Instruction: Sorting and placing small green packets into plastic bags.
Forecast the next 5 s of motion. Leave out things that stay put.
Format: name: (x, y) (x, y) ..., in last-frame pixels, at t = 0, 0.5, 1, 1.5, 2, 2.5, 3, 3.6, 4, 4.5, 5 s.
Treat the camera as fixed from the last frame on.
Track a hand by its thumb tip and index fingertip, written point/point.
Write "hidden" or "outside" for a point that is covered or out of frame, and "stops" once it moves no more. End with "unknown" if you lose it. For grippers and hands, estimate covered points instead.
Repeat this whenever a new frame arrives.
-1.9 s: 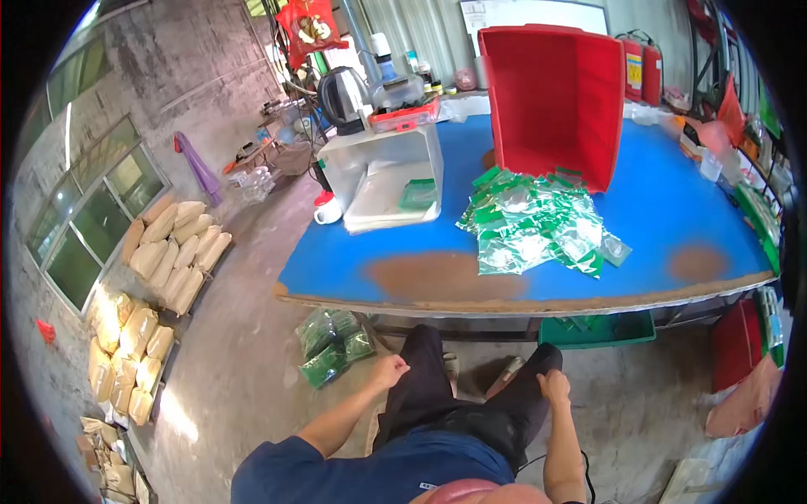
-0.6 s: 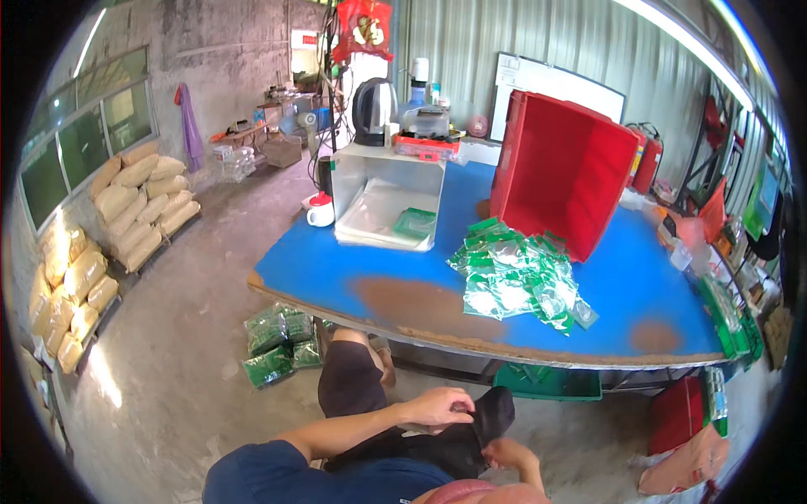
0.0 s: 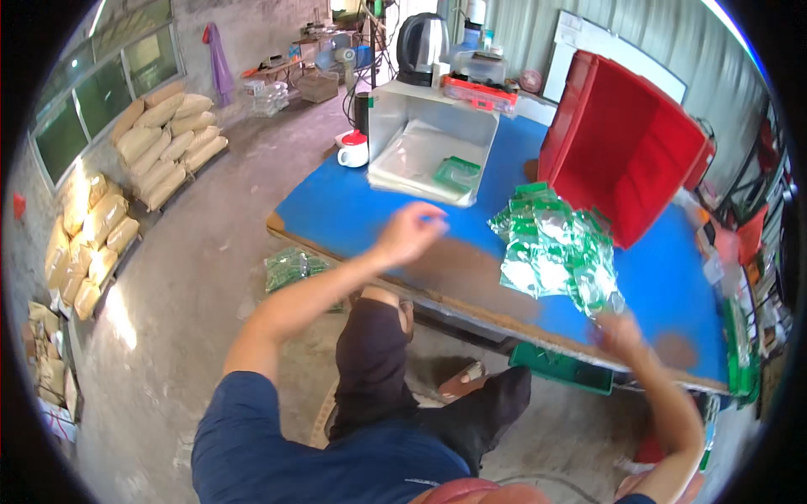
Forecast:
white floral ceramic mug: (353, 154) (353, 154) (353, 154) (353, 154) (346, 164) (373, 208) (448, 316) (477, 329) (485, 323) (506, 304) (504, 307)
red mug lid: (354, 139) (354, 139) (354, 139) (354, 139) (350, 143) (376, 178) (462, 292) (524, 300) (565, 324) (554, 328) (556, 319)
right hand: (592, 330)/(595, 323) (538, 435)/(542, 437) (474, 452)/(477, 445) (516, 415)/(512, 418) (508, 408)/(504, 411) (467, 309)/(480, 286) (449, 326)/(457, 264) (535, 278)/(516, 247) (600, 302)/(554, 281) (589, 315)/(548, 294) (584, 318)/(543, 297)

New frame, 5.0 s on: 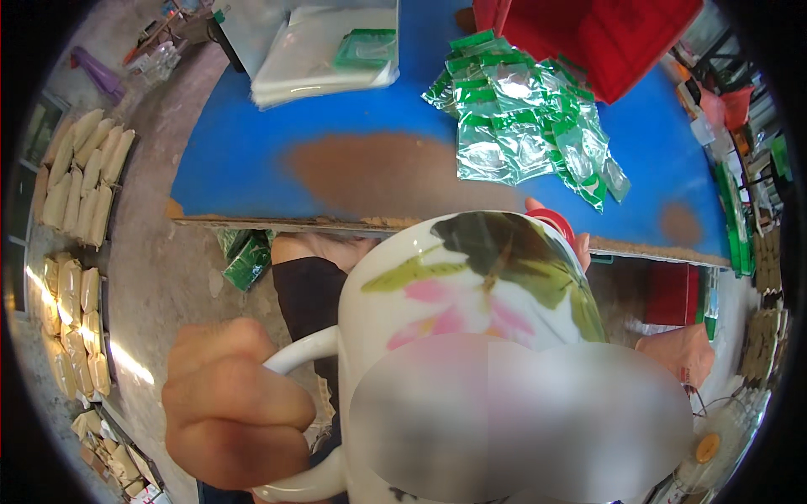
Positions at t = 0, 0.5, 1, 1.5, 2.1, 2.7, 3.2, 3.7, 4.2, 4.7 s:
white floral ceramic mug: (469, 353) (465, 354) (453, 342) (449, 314) (466, 347) (453, 337) (436, 286) (411, 293) (230, 141) (226, 89)
red mug lid: (552, 227) (546, 223) (547, 250) (545, 253) (543, 256) (558, 246) (544, 275) (422, 290) (212, 119) (218, 74)
left hand: (331, 433)/(299, 434) (336, 443)/(300, 432) (340, 406)/(318, 374) (369, 382)/(326, 348) (356, 367)/(320, 403) (337, 372)/(300, 391) (388, 292)/(373, 314) (383, 289)/(380, 309) (196, 151)/(203, 175) (207, 94)/(216, 103)

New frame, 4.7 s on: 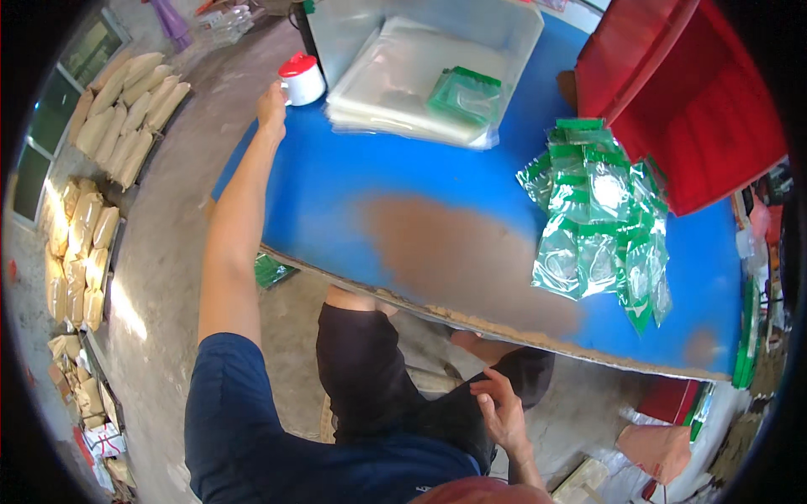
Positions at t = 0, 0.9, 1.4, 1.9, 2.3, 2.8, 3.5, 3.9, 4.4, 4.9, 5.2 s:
stack of green packets: (464, 97) (464, 97) (464, 97) (464, 97) (473, 95) (446, 123) (451, 264) (468, 258) (417, 266) (430, 347) (433, 350)
left hand: (279, 80)/(286, 93) (314, 328)/(326, 316) (414, 346)/(420, 329) (430, 83)/(403, 76) (467, 86)/(453, 87) (440, 126)/(440, 119) (427, 258)/(434, 235) (436, 256)/(439, 239) (395, 284)/(414, 266) (402, 316)/(425, 326) (404, 317)/(431, 325)
right hand: (481, 394)/(490, 371) (565, 218)/(604, 184) (552, 252)/(573, 230) (479, 371)/(486, 373) (471, 385)/(473, 386) (495, 366)/(503, 355) (452, 290)/(493, 241) (452, 285)/(505, 240) (445, 349)/(490, 275) (455, 395)/(490, 359) (470, 388)/(489, 366)

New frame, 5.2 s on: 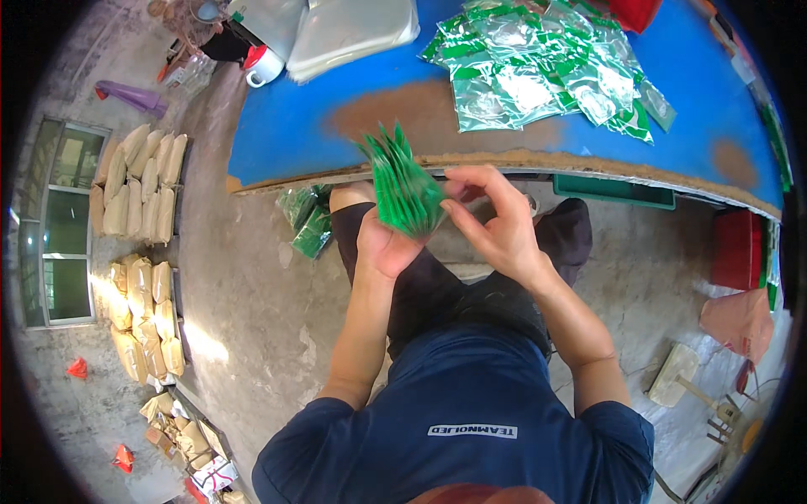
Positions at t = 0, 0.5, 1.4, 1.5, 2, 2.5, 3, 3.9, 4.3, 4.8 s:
stack of green packets: (403, 186) (412, 188) (416, 181) (406, 177) (418, 175) (416, 183) (407, 185) (408, 180) (418, 171) (400, 184)
left hand: (385, 181)/(408, 178) (393, 197)/(414, 184) (418, 206)/(416, 187) (407, 206)/(410, 189) (417, 204)/(419, 186) (416, 206)/(422, 187) (407, 213)/(415, 194) (412, 211)/(416, 190) (410, 210)/(418, 192) (400, 210)/(411, 190)
right hand: (449, 208)/(449, 175) (445, 224)/(448, 207) (476, 164)/(491, 138) (485, 137)/(508, 105) (502, 134)/(506, 110) (483, 120)/(484, 100) (490, 84)/(497, 63) (480, 99)/(479, 80) (476, 81)/(475, 65) (482, 134)/(463, 116)

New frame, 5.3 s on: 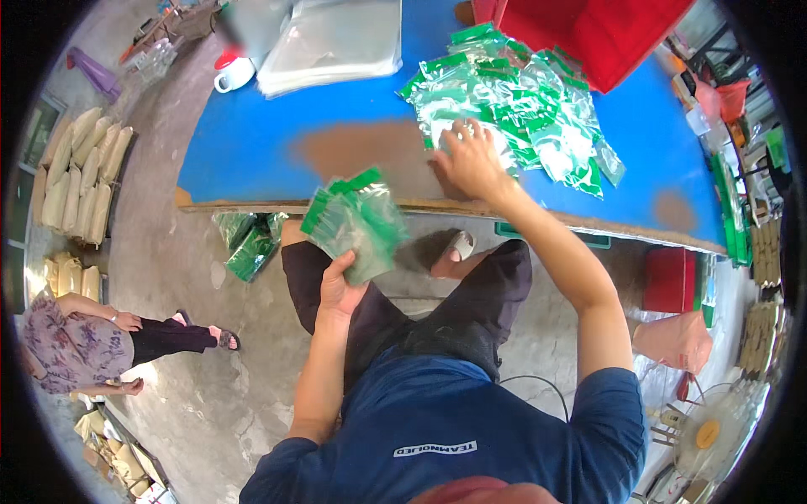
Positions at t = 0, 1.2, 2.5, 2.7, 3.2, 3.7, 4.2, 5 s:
stack of green packets: (354, 226) (344, 218) (367, 211) (354, 211) (350, 221) (362, 216) (368, 211) (354, 208)
green and clear packet: hidden hidden hidden (461, 105) (421, 145) hidden hidden hidden
green and clear packet: hidden hidden (426, 89) (426, 89) (426, 89) (411, 123) (399, 174) hidden
green and clear packet: hidden hidden hidden hidden hidden hidden (452, 116) (412, 145)
left hand: (350, 253)/(357, 234) (339, 253)/(349, 229) (358, 246)/(367, 222) (347, 243)/(361, 215) (340, 252)/(355, 230) (355, 250)/(366, 229) (355, 251)/(365, 227) (347, 248)/(359, 226)
right hand: (444, 151)/(448, 132) (400, 168)/(416, 160) (437, 119)/(439, 101) (421, 179)/(415, 164) (435, 165)/(431, 157) (436, 156)/(426, 141) (438, 157)/(451, 134) (415, 154)/(423, 160)

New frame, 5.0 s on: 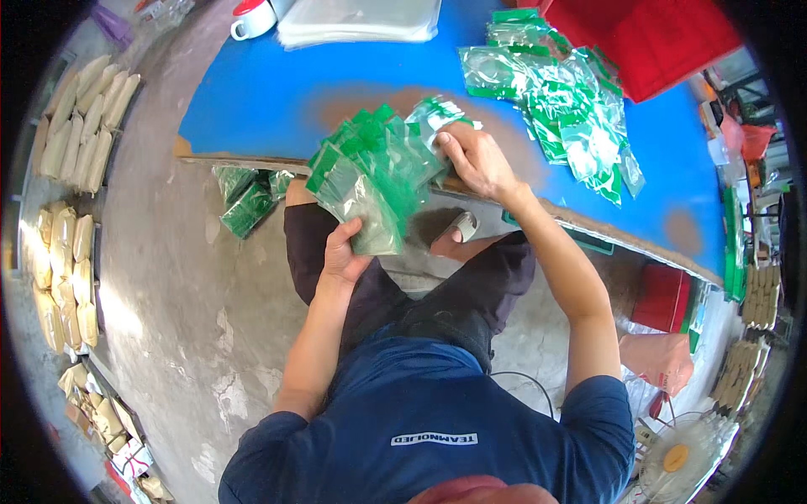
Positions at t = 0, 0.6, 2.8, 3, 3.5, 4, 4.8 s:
stack of green packets: (369, 179) (367, 182) (421, 117) (412, 97) (427, 91) (437, 100) (439, 113)
green and clear packet: (489, 72) (445, 129) hidden hidden hidden hidden hidden
left hand: (357, 220)/(372, 199) (349, 220)/(364, 199) (407, 135)/(410, 88) (401, 115)/(398, 64) (412, 124)/(412, 84) (437, 145)/(432, 95) (422, 147)/(409, 73)
right hand: (442, 132)/(448, 139) (444, 142)/(452, 146) (426, 159)/(464, 97) (415, 150)/(457, 86) (427, 144)/(462, 87) (432, 145)/(466, 91) (457, 121)/(492, 85)

